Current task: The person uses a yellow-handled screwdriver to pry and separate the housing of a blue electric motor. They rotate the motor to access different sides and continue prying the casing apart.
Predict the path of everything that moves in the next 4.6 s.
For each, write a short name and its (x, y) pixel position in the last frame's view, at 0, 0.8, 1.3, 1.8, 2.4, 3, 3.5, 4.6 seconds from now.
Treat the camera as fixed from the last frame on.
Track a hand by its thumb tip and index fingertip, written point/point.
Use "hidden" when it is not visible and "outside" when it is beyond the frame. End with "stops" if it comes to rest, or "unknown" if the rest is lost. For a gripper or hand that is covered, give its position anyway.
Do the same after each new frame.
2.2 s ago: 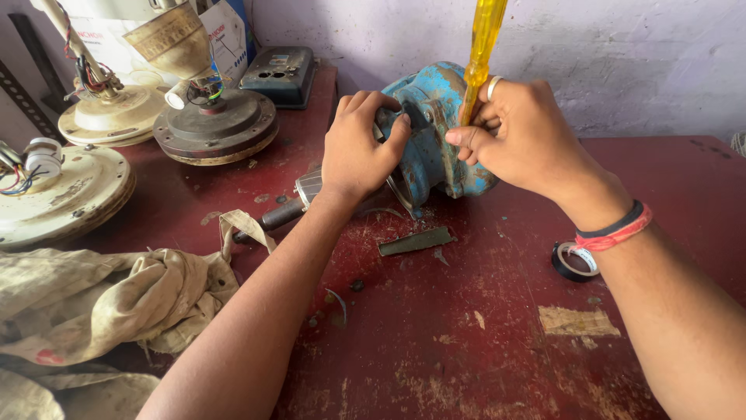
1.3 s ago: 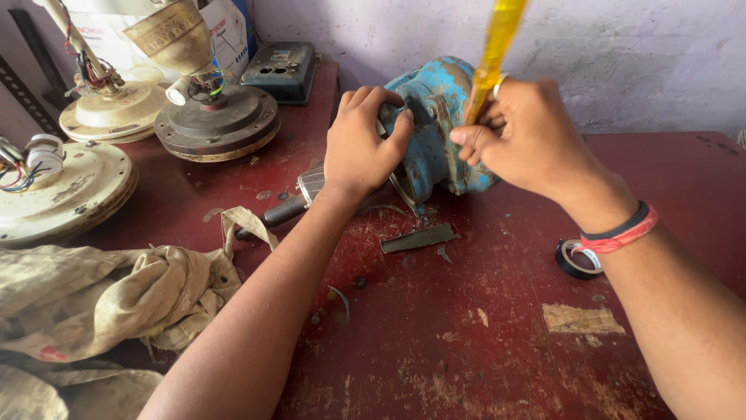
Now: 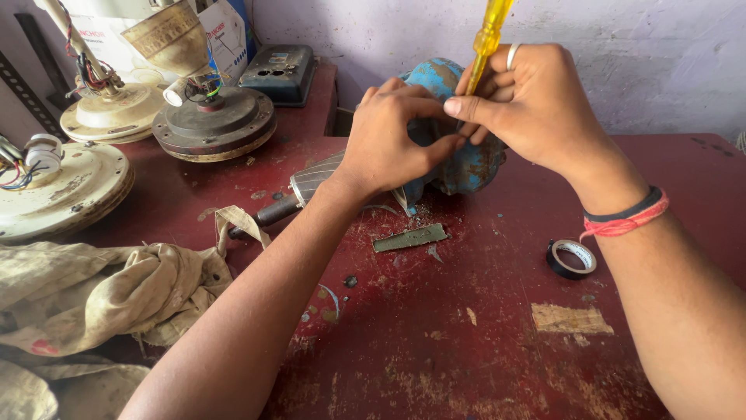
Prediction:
yellow-handled screwdriver: (483, 51) (471, 77) (475, 78) (484, 75) (482, 76) (489, 68) (487, 62) (492, 70)
left hand: (452, 145)/(443, 127) (455, 147)/(446, 135) (457, 146)/(452, 131) (459, 141)/(451, 130) (457, 142)/(452, 129) (452, 138)/(444, 127) (461, 139)/(450, 129) (462, 148)/(452, 143)
right hand: (453, 104)/(460, 99) (447, 110)/(458, 94) (451, 111)/(467, 95) (456, 110)/(468, 101) (453, 107)/(464, 96) (451, 101)/(461, 96) (453, 104)/(463, 91) (462, 118)/(469, 112)

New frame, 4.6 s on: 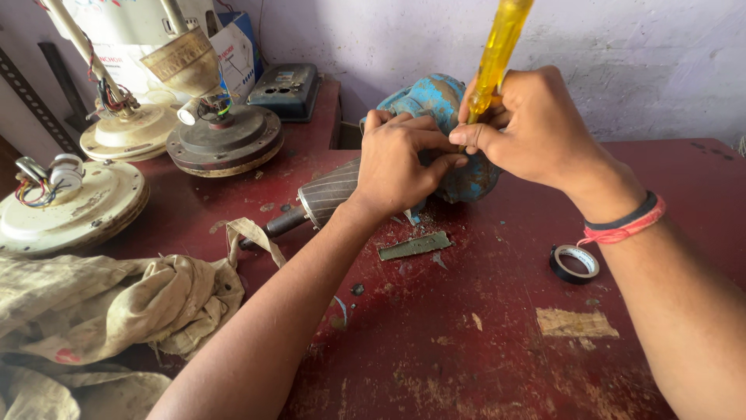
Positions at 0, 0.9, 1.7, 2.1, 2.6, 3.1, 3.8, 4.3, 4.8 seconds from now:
blue electric motor with rotor shaft: (438, 142) (436, 146) (432, 140) (420, 158) (420, 158) (420, 158) (419, 153) (436, 142) (460, 131)
yellow-handled screwdriver: (483, 91) (470, 104) (509, 72) (537, 163) (548, 204) stops
left hand: (461, 161)/(450, 156) (453, 168)/(438, 159) (458, 159)/(447, 148) outside outside (272, 221)/(264, 180) (300, 238)/(296, 224) (302, 213)/(316, 185) (306, 153)/(322, 83)
right hand: (459, 133)/(465, 127) (446, 143)/(451, 136) (471, 106)/(489, 107) (535, 184)/(554, 183) (553, 223)/(572, 221) (487, 110)/(489, 49) (448, 131)/(469, 85) (478, 110)/(492, 78) (513, 99)/(521, 78)

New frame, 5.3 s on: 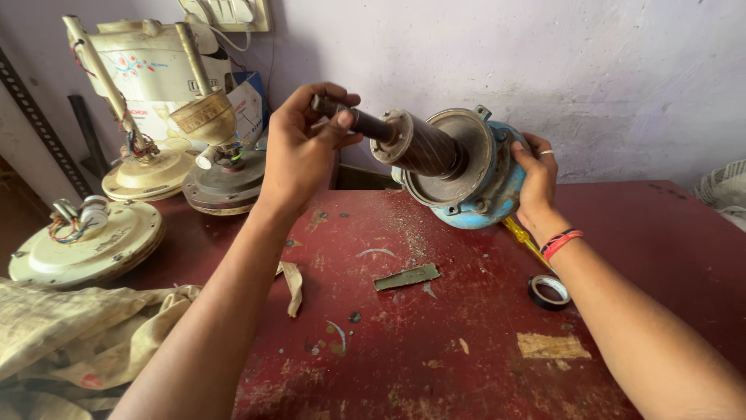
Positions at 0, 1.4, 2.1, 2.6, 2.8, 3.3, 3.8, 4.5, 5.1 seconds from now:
green sandpaper strip: (407, 276) (407, 276) (422, 261) (522, 285) stops
dirty beige cloth: (93, 336) (93, 336) (93, 336) (93, 336) (93, 336) (302, 253) (385, 288) (309, 294) (335, 248)
left hand: (350, 115)/(348, 99) (396, 278)/(385, 250) (404, 276)/(406, 272) (449, 337)/(444, 283) (189, 385)/(211, 315) (276, 296)/(272, 221) (521, 307)/(502, 246) (358, 197)/(326, 165) (431, 214)/(406, 192)

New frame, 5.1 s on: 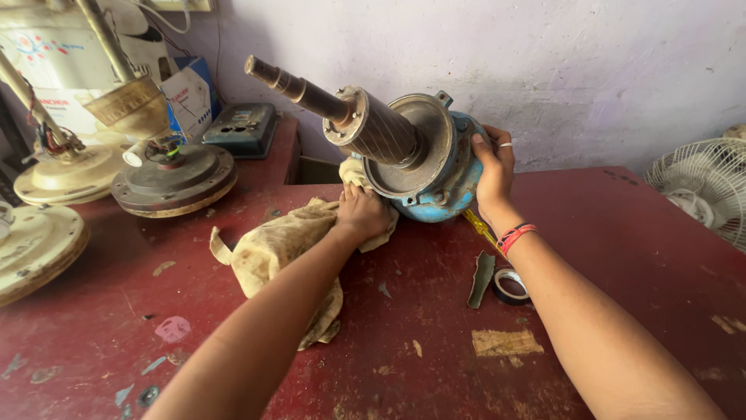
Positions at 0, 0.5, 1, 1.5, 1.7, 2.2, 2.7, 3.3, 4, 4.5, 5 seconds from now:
blue electric motor with rotor shaft: (413, 150) (413, 153) (410, 151) (415, 154) (411, 152) (413, 149) (410, 150) (412, 150) (406, 150) (373, 181) (357, 189)
dirty beige cloth: (286, 251) (285, 251) (227, 261) (243, 252) (204, 265) (60, 334) (212, 325) (136, 303) outside stops
left hand: (394, 209)/(368, 188) (388, 207)/(366, 195) (324, 195)/(301, 167) (347, 200)/(319, 201) (298, 199)/(273, 188) (194, 238)/(174, 226) (365, 272)/(359, 224) (282, 226)/(266, 207) (130, 277)/(117, 273) (93, 173)/(150, 160) (152, 206)/(202, 206)
right hand: (481, 137)/(481, 128) (481, 138)/(482, 129) (480, 139)/(480, 129) (482, 140)/(481, 132) (479, 140)/(479, 132) (481, 137)/(482, 128) (479, 138)/(480, 129) (479, 139)/(480, 129) (476, 134)/(476, 130) (418, 133)/(437, 128) (388, 144)/(413, 128)

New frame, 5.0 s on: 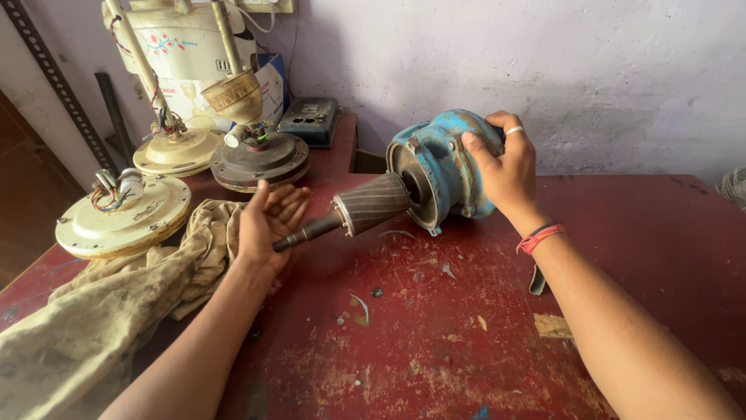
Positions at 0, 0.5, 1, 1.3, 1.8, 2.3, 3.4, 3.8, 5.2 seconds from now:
dirty beige cloth: (122, 297) (122, 297) (91, 287) (109, 295) (51, 227) (245, 304) (33, 293) hidden hidden
left hand: (260, 177)/(294, 181) (290, 197)/(310, 210) (239, 250)/(192, 200) (151, 268)/(143, 255) (104, 163)/(85, 111) (286, 308)/(275, 229) (122, 305)/(106, 274) (124, 308)/(106, 274) unknown
right hand: (468, 135)/(490, 123) (463, 143)/(485, 126) (459, 145)/(483, 127) stops

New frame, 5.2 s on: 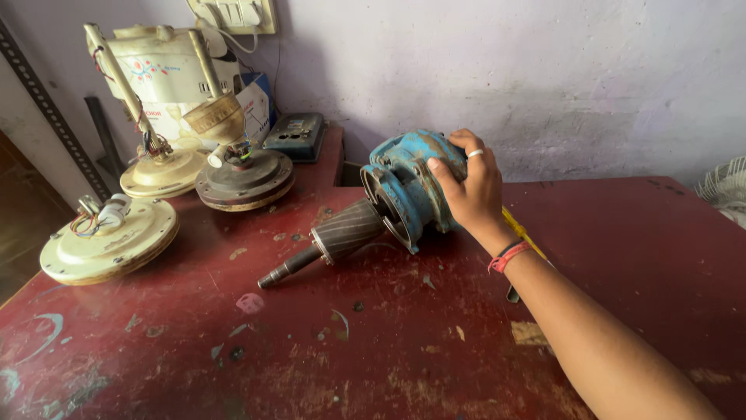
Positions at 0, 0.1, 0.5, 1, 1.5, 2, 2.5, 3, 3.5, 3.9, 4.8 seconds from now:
yellow-handled screwdriver: (521, 232) (521, 232) (521, 232) (521, 232) (521, 232) (520, 231) (574, 189) (480, 99) (475, 107) (471, 138) (458, 244)
dirty beige cloth: hidden (75, 287) (198, 284) stops
right hand: (432, 161)/(451, 140) (432, 162)/(451, 138) (434, 160)/(454, 139) (436, 161)/(453, 141) (489, 202)/(495, 176) (534, 252)/(547, 244) (555, 207)/(553, 217) (456, 139)/(460, 126) (455, 146)/(453, 132) (428, 163)/(435, 156) (423, 202)/(428, 201)

